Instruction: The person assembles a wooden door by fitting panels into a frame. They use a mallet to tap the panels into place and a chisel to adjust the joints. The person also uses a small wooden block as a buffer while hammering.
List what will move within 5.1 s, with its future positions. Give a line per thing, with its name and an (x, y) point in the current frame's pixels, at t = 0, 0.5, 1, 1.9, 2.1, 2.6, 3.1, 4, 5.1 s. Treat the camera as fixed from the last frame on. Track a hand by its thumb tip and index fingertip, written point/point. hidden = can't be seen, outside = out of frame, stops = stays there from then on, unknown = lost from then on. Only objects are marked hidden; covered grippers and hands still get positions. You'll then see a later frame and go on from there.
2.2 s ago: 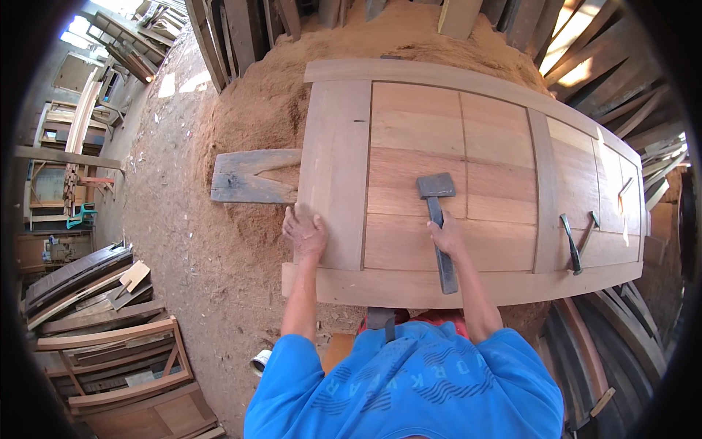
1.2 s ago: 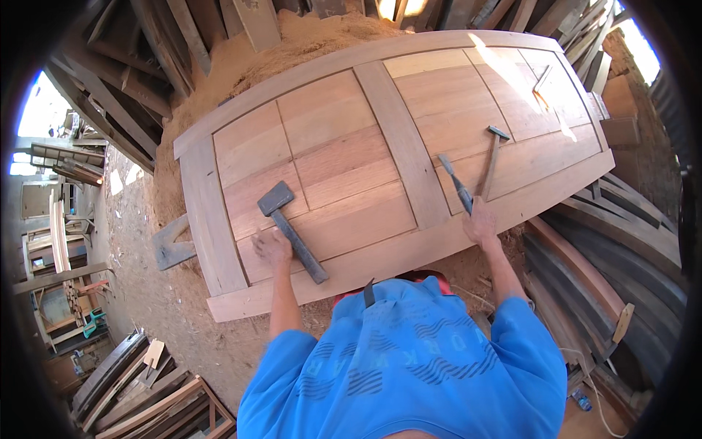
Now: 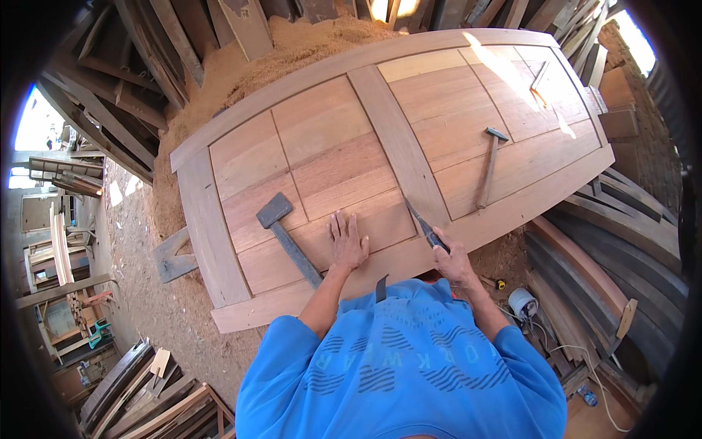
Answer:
metal chisel with dark handle: (426, 227) (425, 223) (413, 190) (397, 168) (393, 159) (386, 141) (386, 136) (409, 167) (427, 179)
right hand: (436, 249)/(434, 231) (436, 245)/(435, 227) (426, 212)/(423, 196) (409, 188)/(409, 174) (409, 178)/(406, 166) (400, 157)/(400, 146) (402, 150)/(399, 142) (424, 193)/(427, 174) (302, 255)/(310, 228)

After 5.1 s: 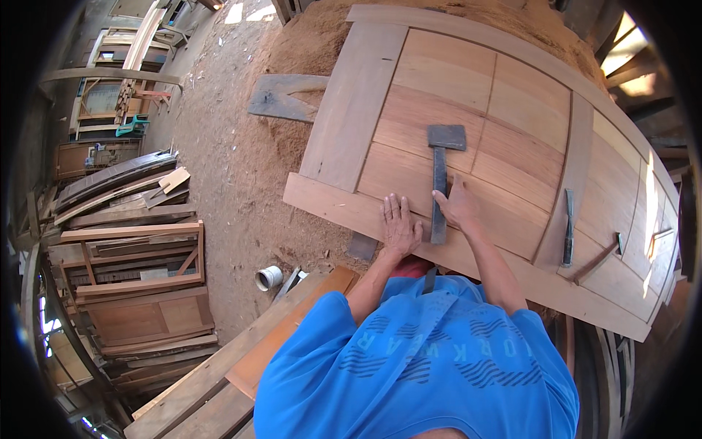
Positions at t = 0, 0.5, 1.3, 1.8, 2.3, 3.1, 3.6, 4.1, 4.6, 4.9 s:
dark square-headed mallet: (440, 179) (460, 184) (513, 333) (510, 333) (510, 331) (520, 327) (546, 317) (531, 256) (539, 254) (539, 254)
left hand: (418, 224)/(401, 198) (395, 198)/(371, 180) (363, 170)/(353, 172) (360, 169)/(350, 172) (358, 169)/(348, 175) (358, 169)/(346, 173) (484, 219)/(476, 185) (487, 215)/(477, 184) (496, 217)/(487, 186) (494, 215)/(482, 187)
right hand: (436, 193)/(458, 176) (455, 196)/(462, 184) (526, 323)/(522, 323) (518, 323)/(515, 323) (520, 318)/(516, 319) (526, 317)/(521, 318) (540, 309)/(539, 308) (520, 264)/(524, 260) (556, 242)/(569, 227) (553, 238)/(558, 228)

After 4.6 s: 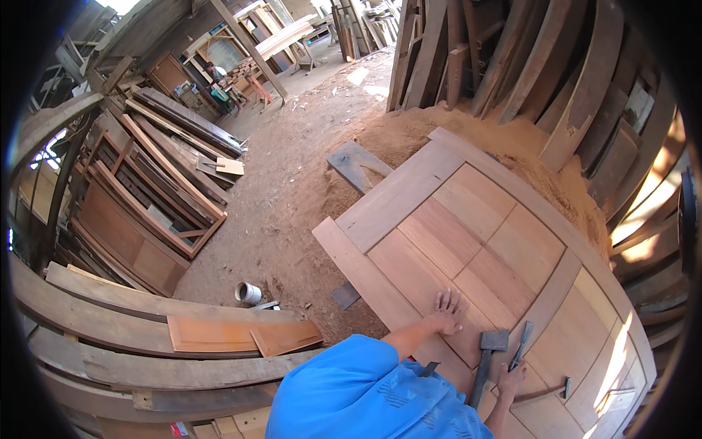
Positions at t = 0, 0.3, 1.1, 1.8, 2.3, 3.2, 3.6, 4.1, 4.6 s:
metal chisel with dark handle: (520, 350) (520, 353) outside outside outside (570, 434) stops
left hand: (460, 328)/(465, 302) (460, 327)/(461, 302) (456, 313)/(462, 287) (485, 359)/(486, 334) (492, 346)/(488, 323) (562, 401)/(569, 379) (561, 401)/(568, 378) stops
right hand: (505, 369)/(523, 360) (505, 365)/(513, 360) (476, 431)/(470, 434) outside outside (549, 433)/(549, 437) (589, 423)/(594, 421) (604, 387)/(609, 384) (611, 386)/(614, 403)

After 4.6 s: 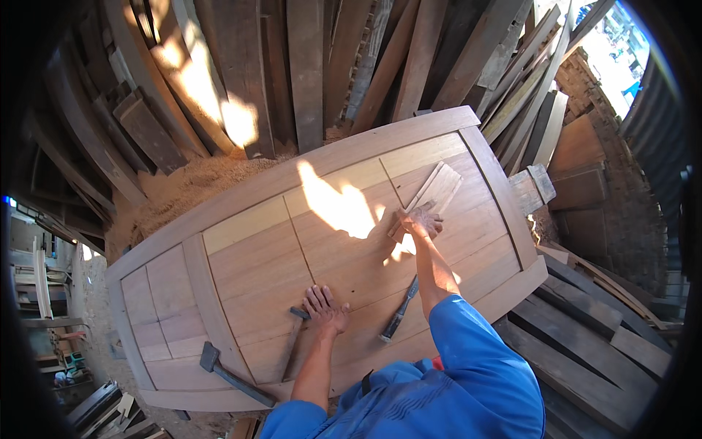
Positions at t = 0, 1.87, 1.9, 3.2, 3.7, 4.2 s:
small flat wooden block: (428, 201) (543, 266) (541, 267) hidden hidden hidden
left hand: (346, 305)/(322, 287) (471, 257)/(474, 232) (471, 257)/(474, 232) (365, 390)/(361, 387) (365, 412)/(370, 410) (355, 413)/(362, 410)
right hand: (399, 210)/(437, 202) (549, 273)/(550, 275) (548, 274)/(549, 277) (406, 328)/(407, 320) (336, 353)/(334, 343) (306, 419)/(300, 412)

